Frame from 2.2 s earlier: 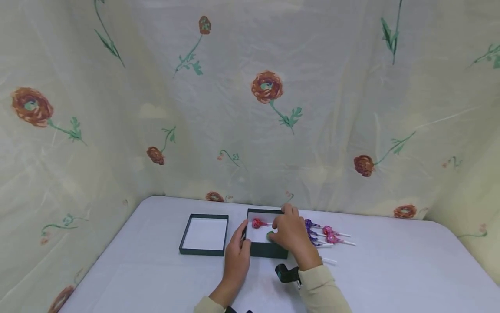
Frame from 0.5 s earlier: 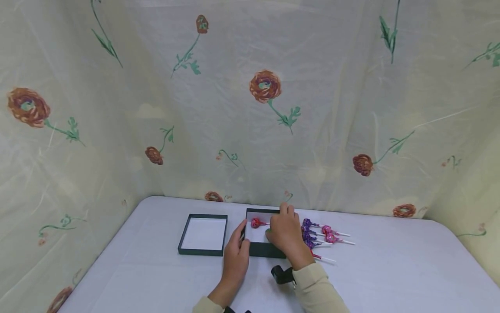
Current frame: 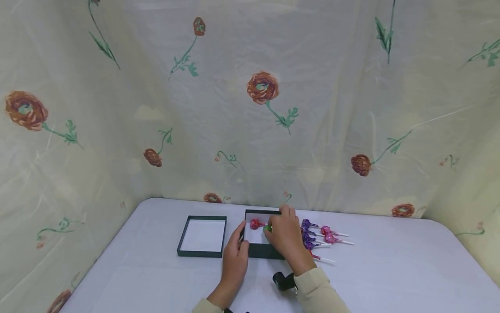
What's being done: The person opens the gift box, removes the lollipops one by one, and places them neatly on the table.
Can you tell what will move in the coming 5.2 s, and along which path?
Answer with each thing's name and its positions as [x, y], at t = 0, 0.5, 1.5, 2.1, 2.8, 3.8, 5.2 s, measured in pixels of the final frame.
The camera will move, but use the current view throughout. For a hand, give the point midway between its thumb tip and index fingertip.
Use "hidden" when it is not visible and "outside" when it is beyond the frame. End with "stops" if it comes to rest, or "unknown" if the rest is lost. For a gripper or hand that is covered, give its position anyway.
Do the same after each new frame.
green lollipop: [270, 229] [267, 224] [277, 213] [311, 226] [325, 237] [331, 246] [330, 246]
right hand: [272, 224] [271, 219] [279, 210] [309, 221] [324, 232] [330, 240] [328, 239]

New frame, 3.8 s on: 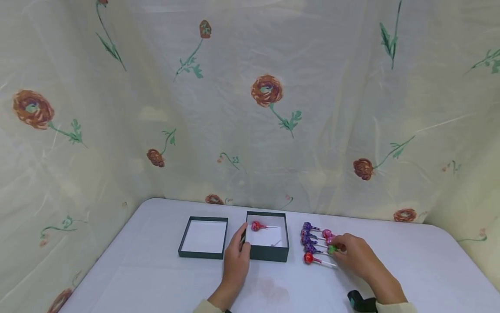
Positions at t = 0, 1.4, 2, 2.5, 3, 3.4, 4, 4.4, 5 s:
right hand: [331, 243] [330, 242] [315, 238] [295, 234] [280, 231] [273, 230] [267, 239] stops

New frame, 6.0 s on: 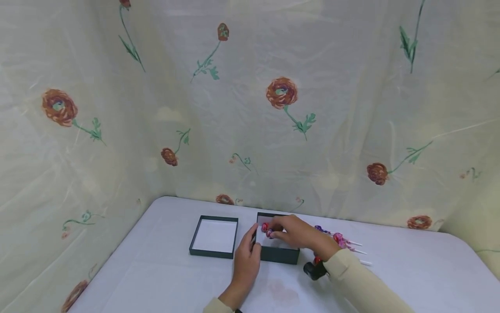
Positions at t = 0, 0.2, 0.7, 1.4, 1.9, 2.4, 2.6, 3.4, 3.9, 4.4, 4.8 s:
purple lollipop: [270, 234] [273, 230] [280, 227] [307, 230] [326, 234] [338, 241] [341, 245] [350, 253] [350, 257] [348, 261] [347, 263]
right hand: [274, 228] [275, 226] [282, 223] [308, 226] [327, 229] [338, 237] [340, 239] [348, 247] [348, 252] [347, 255] [346, 257]

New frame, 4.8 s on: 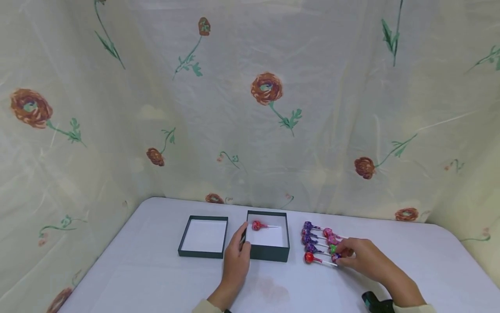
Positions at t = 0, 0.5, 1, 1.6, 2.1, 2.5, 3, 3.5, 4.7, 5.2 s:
right hand: [335, 252] [336, 254] [338, 253] [337, 253] [338, 250] [336, 249] [317, 234] [293, 226] [260, 214] [261, 215]

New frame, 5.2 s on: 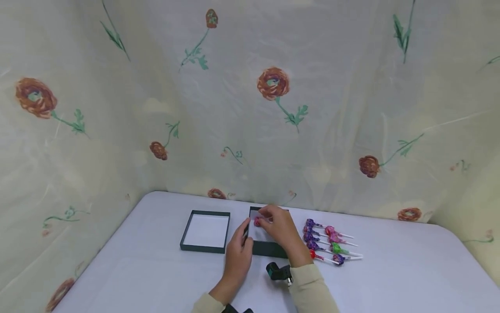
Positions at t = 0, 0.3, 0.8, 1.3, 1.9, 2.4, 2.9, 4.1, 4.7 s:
right hand: [264, 211] [263, 213] [262, 216] [261, 219] [261, 221] [260, 221] [261, 224] [262, 223] [262, 218]

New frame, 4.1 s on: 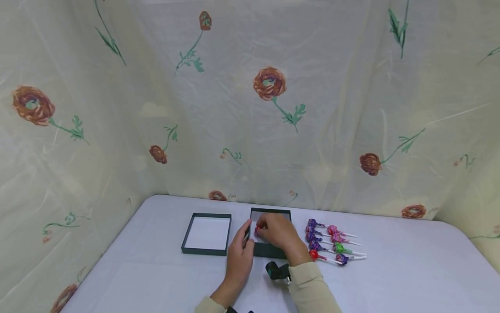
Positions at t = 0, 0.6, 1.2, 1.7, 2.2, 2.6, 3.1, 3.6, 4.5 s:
red lollipop: [259, 230] [259, 224] [259, 213] [271, 207] [291, 211] [315, 225] [331, 230] [340, 244] hidden
right hand: [263, 224] [263, 219] [263, 210] [274, 205] [293, 209] [316, 220] [329, 226] [338, 238] unknown

